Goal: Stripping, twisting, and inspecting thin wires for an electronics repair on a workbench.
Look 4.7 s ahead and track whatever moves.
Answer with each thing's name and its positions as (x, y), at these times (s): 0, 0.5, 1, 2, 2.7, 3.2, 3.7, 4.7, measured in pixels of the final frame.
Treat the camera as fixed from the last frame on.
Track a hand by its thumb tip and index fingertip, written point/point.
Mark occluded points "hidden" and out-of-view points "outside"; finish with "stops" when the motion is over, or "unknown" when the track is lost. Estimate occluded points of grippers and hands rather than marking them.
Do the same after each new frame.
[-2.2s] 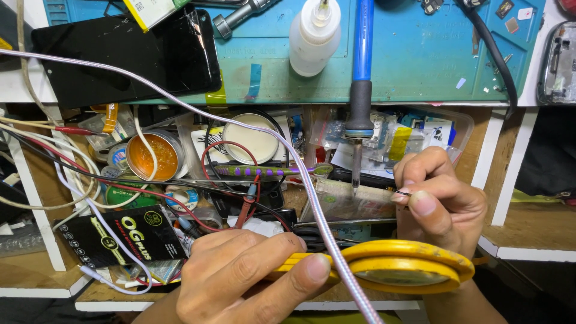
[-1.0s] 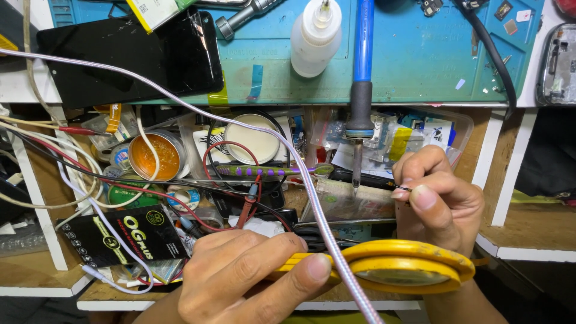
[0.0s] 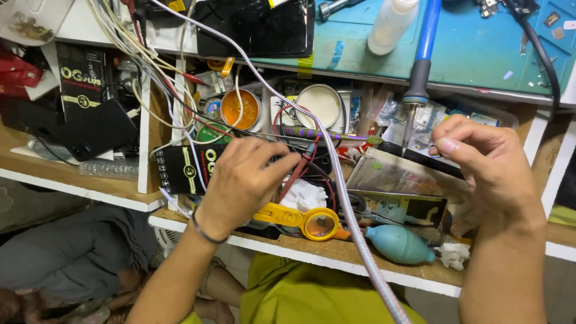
metal tweezers: (269, 141) (274, 159) (217, 119) (153, 153) (216, 103) (192, 93) (218, 97) (213, 140)
short thin wire: (432, 146) (438, 139) (442, 137) (442, 138) (439, 136) (439, 135) (438, 135) (444, 127)
left hand: (290, 164)/(297, 155) (287, 164)/(284, 153) (220, 119)/(221, 119) (180, 125)/(173, 106) (242, 106)/(229, 136) (225, 98)/(226, 121) (239, 101)/(231, 125) (260, 135)/(267, 139)
right hand: (440, 143)/(442, 156) (444, 139)/(443, 151) (452, 136)/(451, 146) (449, 137)/(447, 152) (447, 135)/(445, 147) (447, 135)/(445, 146) (446, 134)/(445, 145) (452, 128)/(450, 144)

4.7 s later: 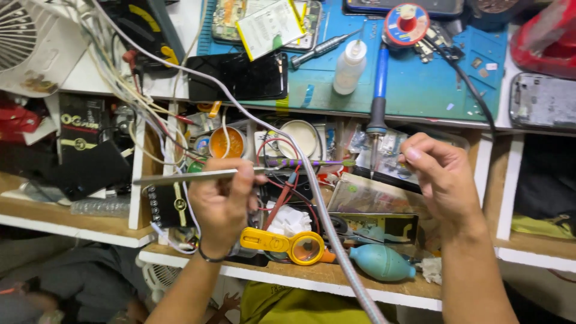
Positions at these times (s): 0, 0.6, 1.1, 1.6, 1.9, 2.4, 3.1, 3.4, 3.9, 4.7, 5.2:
metal tweezers: (203, 176) (319, 188) (326, 190) (326, 191) (326, 191) (326, 191) (328, 194) stops
short thin wire: (401, 153) (393, 156) (391, 159) stops
left hand: (243, 169)/(250, 172) (362, 168)/(359, 177) (367, 170)/(362, 177) (367, 170)/(363, 177) (368, 169)/(362, 178) stops
right hand: (408, 153)/(409, 167) (404, 156)/(403, 166) (403, 159)/(400, 169) stops

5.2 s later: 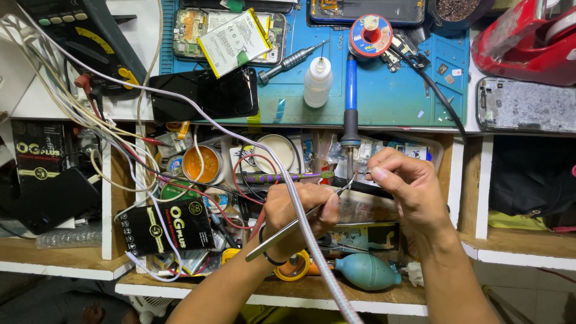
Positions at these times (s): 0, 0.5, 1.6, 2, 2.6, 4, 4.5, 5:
metal tweezers: (300, 220) (300, 220) (300, 220) (300, 220) (289, 232) (318, 178) stops
left hand: (342, 192)/(337, 202) (342, 192)/(337, 201) (340, 191)/(335, 202) (342, 193)/(337, 203) (332, 205)/(334, 204) (316, 182)/(325, 175) (314, 178)/(320, 175) (318, 181)/(322, 172)
right hand: (373, 172)/(374, 183) (373, 173)/(374, 183) (371, 173)/(373, 184) (371, 173)/(374, 184) (378, 167)/(377, 178) (366, 173)/(366, 183) (364, 179)/(362, 186) (363, 179)/(366, 187)

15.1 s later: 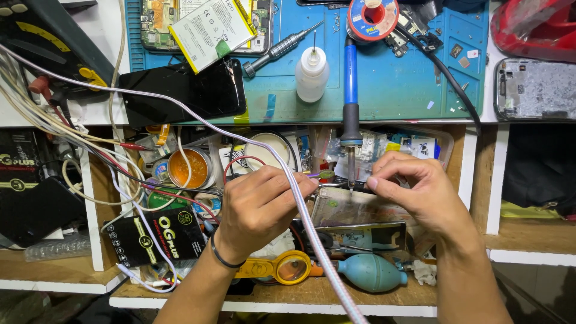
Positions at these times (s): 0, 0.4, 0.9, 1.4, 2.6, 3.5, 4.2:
metal tweezers: (316, 187) (314, 187) (288, 208) (268, 264) hidden (267, 187) (267, 187)
short thin wire: (362, 183) (362, 183) (409, 151) (416, 151) (430, 145) (401, 197) (401, 175)
left hand: (310, 188)/(316, 188) (310, 188)/(316, 188) (306, 226)/(303, 194) (275, 273)/(282, 247) (290, 167)/(293, 161) (259, 228)/(261, 212) (257, 269)/(284, 248)
right hand: (368, 182)/(367, 190) (368, 184)/(366, 190) (424, 156)/(421, 161) (426, 159)/(423, 163) (440, 152)/(430, 158) (415, 201)/(407, 208) (412, 179)/(407, 191)

